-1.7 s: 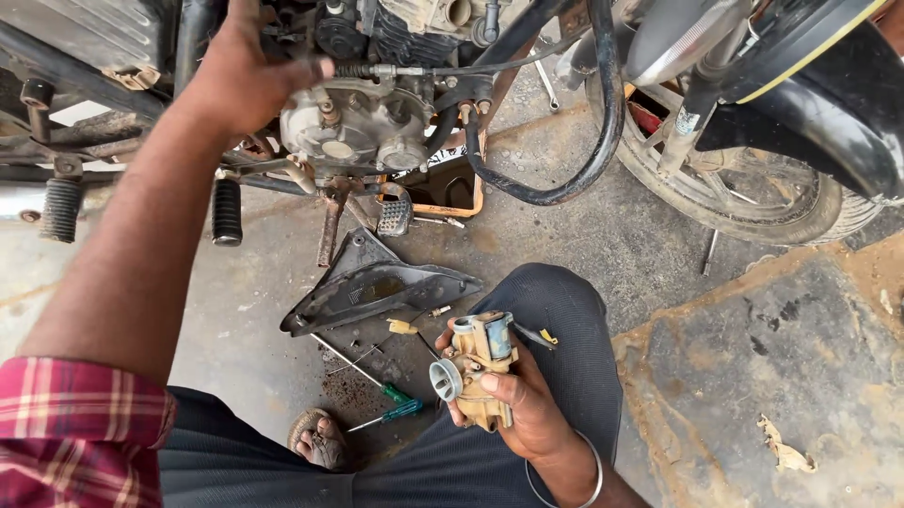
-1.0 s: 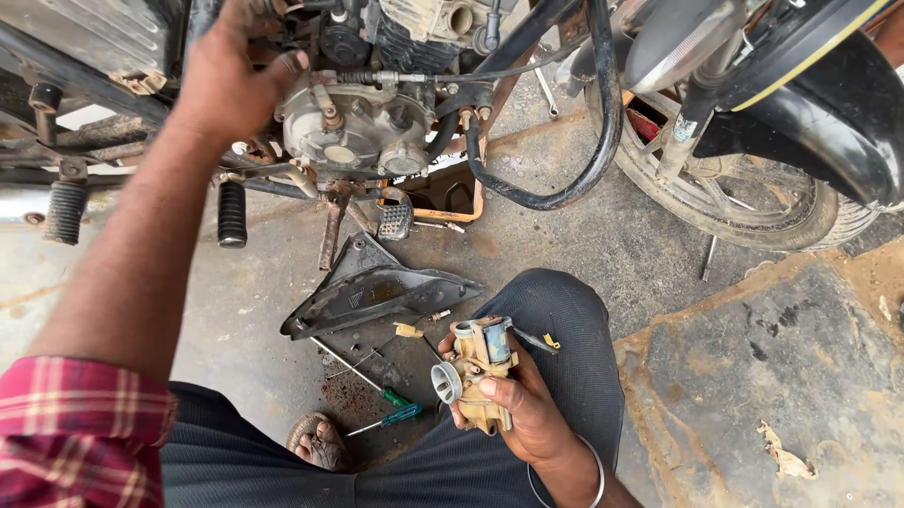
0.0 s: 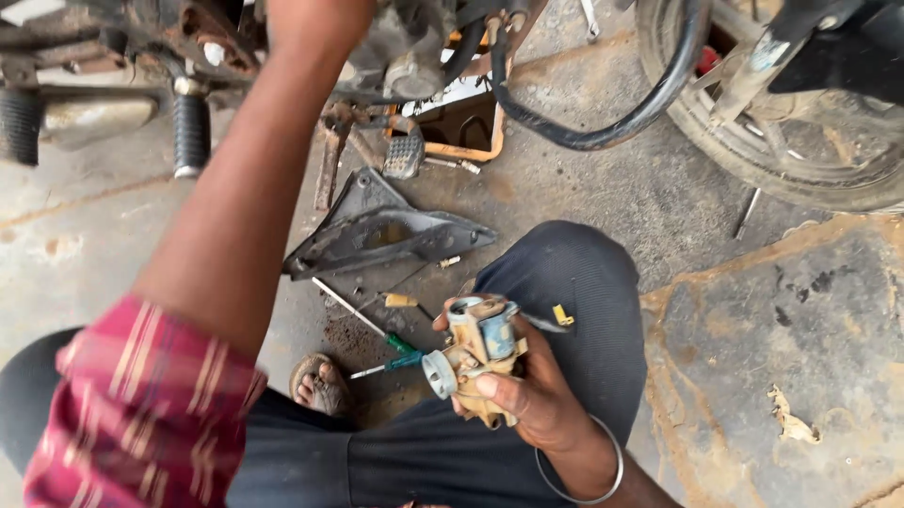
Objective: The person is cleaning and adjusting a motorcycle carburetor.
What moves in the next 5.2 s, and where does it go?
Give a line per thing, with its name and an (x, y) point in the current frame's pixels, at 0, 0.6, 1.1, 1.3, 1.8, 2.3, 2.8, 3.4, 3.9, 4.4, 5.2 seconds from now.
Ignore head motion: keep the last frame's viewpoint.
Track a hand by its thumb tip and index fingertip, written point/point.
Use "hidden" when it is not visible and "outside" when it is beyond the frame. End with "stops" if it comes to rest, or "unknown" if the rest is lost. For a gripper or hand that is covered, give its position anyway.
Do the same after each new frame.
dirty metal carburetor: (477, 358) (473, 343) (445, 287) (443, 288) (447, 293) (459, 288) (478, 275) (467, 279) (464, 278) (457, 281) (454, 283)
throttle cable with cap and slide: hidden (397, 48) (462, 98) (468, 101) (467, 113) (469, 113) (474, 131) (456, 113) (459, 115) (455, 121) (467, 133)
right hand: (486, 379)/(457, 306) (480, 362)/(455, 298) (436, 330)/(439, 240) (430, 330)/(442, 236) (435, 338)/(450, 244) (437, 326)/(462, 240) (439, 301)/(482, 237) (430, 301)/(475, 241) (430, 301)/(474, 241) (425, 310)/(471, 245) (426, 317)/(470, 243)

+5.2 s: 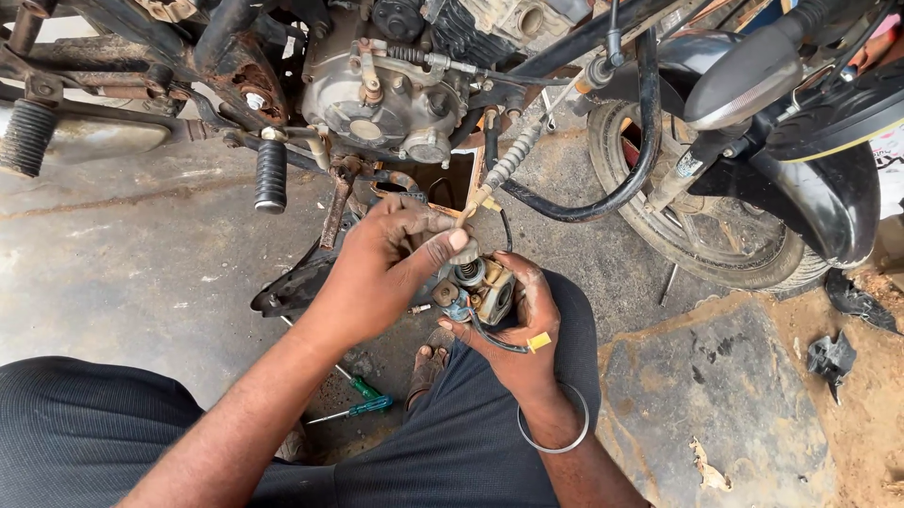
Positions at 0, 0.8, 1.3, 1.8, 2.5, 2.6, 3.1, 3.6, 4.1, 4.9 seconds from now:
dirty metal carburetor: (475, 291) (490, 288) (490, 288) (490, 289) (489, 290) (487, 285) (485, 290) (487, 290) (497, 278) (496, 273)
throttle cable with cap and slide: (513, 155) (512, 166) (510, 165) (508, 167) (506, 172) (502, 168) (504, 175) (506, 173) (504, 162) (506, 154)
left hand: (462, 249)/(464, 237) (467, 255)/(461, 241) (475, 254)/(457, 250) (468, 259)/(459, 251) (461, 267)/(454, 213) (464, 261)/(458, 220) (467, 250)/(447, 248) (472, 253)/(462, 244) (480, 246)/(466, 239) (483, 233)/(476, 234)
right hand: (444, 321)/(494, 255) (445, 311)/(508, 255) (452, 306)/(515, 258) (456, 306)/(513, 260) (450, 312)/(508, 255) (450, 306)/(506, 255) (453, 312)/(507, 260) (455, 310)/(508, 260) (465, 296)/(520, 245) (458, 294)/(517, 242)

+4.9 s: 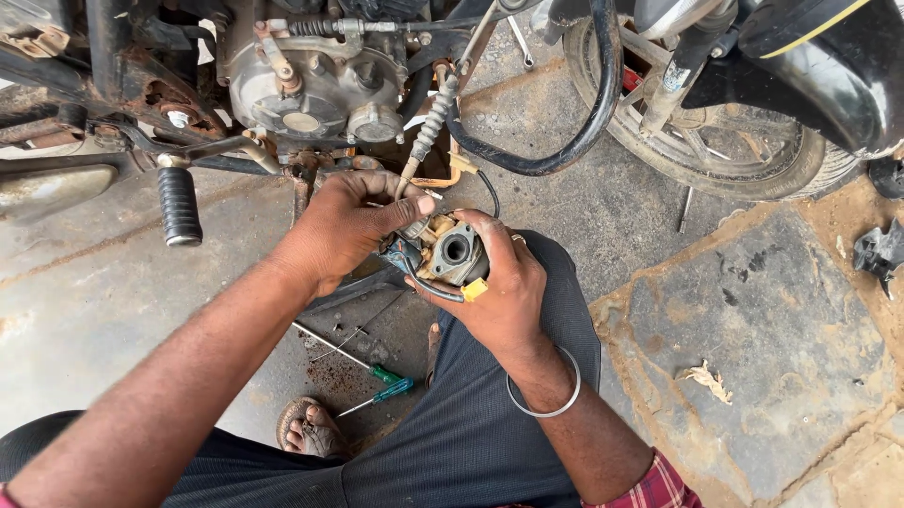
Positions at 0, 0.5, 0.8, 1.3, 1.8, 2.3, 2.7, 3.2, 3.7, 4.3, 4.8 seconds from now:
dirty metal carburetor: (446, 250) (451, 251) (443, 251) (447, 252) (443, 251) (371, 249) (370, 268) (377, 267) (386, 262) (386, 264) (376, 264)
throttle cable with cap and slide: (435, 120) (439, 122) (430, 124) (436, 125) (436, 126) (397, 137) (423, 153) (427, 153) (436, 154) (439, 155) (418, 151)
left hand: (427, 209)/(423, 211) (425, 224)/(414, 175) (426, 216)/(400, 230) (437, 219)/(409, 236) (430, 219)/(410, 218) (325, 241)/(368, 216) (308, 230)/(383, 219) (307, 237)/(378, 227) (325, 230)/(396, 230) (325, 233)/(372, 223) (307, 234)/(371, 216)
right hand: (413, 278)/(461, 213) (415, 279)/(464, 214) (417, 273)/(462, 215) (424, 273)/(465, 218) (414, 277)/(462, 219) (370, 283)/(399, 222) (378, 229)/(363, 212) (372, 227)/(366, 213) (372, 225)/(368, 215) (382, 234)/(379, 222) (370, 231)/(358, 208)

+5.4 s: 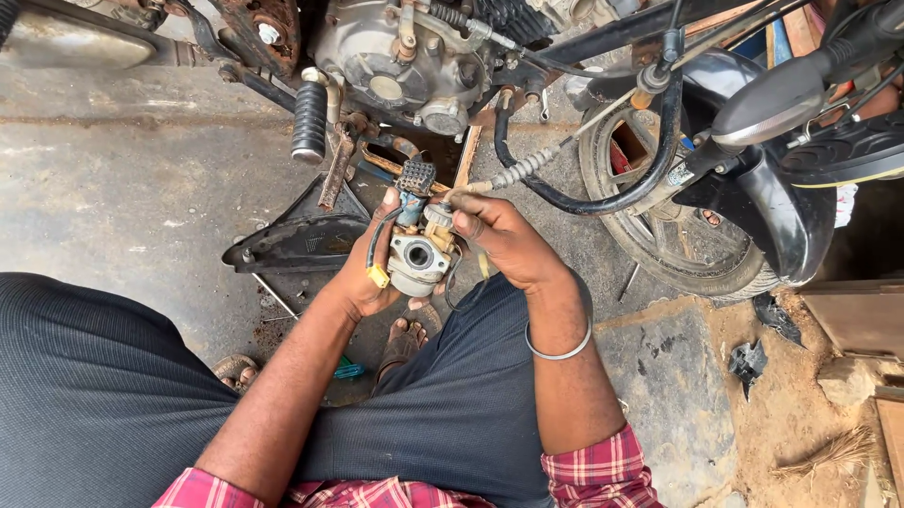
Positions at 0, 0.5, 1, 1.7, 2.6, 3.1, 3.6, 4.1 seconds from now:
dirty metal carburetor: (420, 251) (424, 247) (427, 247) (426, 236) (431, 243) (427, 222) (416, 254) (420, 249)
throttle cable with cap and slide: (523, 168) (524, 169) (524, 167) (517, 159) (528, 158) (521, 158) (517, 181) (505, 175)
left hand: (387, 189)/(453, 215) (388, 192)/(438, 216) (391, 197)/(427, 208) (401, 204)/(414, 207) (394, 196)/(440, 214) (423, 209)/(409, 198) (383, 201)/(437, 235) (394, 203)/(423, 207)
right hand: (457, 216)/(436, 209) (454, 211)/(439, 198) (454, 210)/(442, 199) (441, 207)/(434, 202) (453, 213)/(441, 199) (454, 212)/(451, 206) (454, 221)/(442, 210) (441, 228)/(428, 205)

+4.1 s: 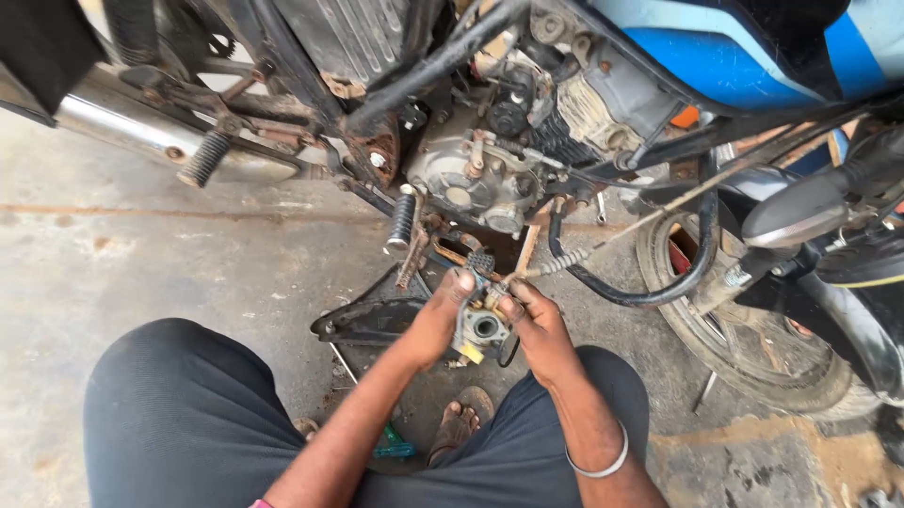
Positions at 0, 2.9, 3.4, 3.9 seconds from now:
dirty metal carburetor: (483, 319) (479, 306) (476, 309) (490, 281)
throttle cable with cap and slide: (564, 261) (548, 240) (543, 242) (531, 209)
left hand: (465, 277)/(488, 282) (440, 279)/(486, 285) (440, 278)/(485, 287) (465, 254)/(499, 256)

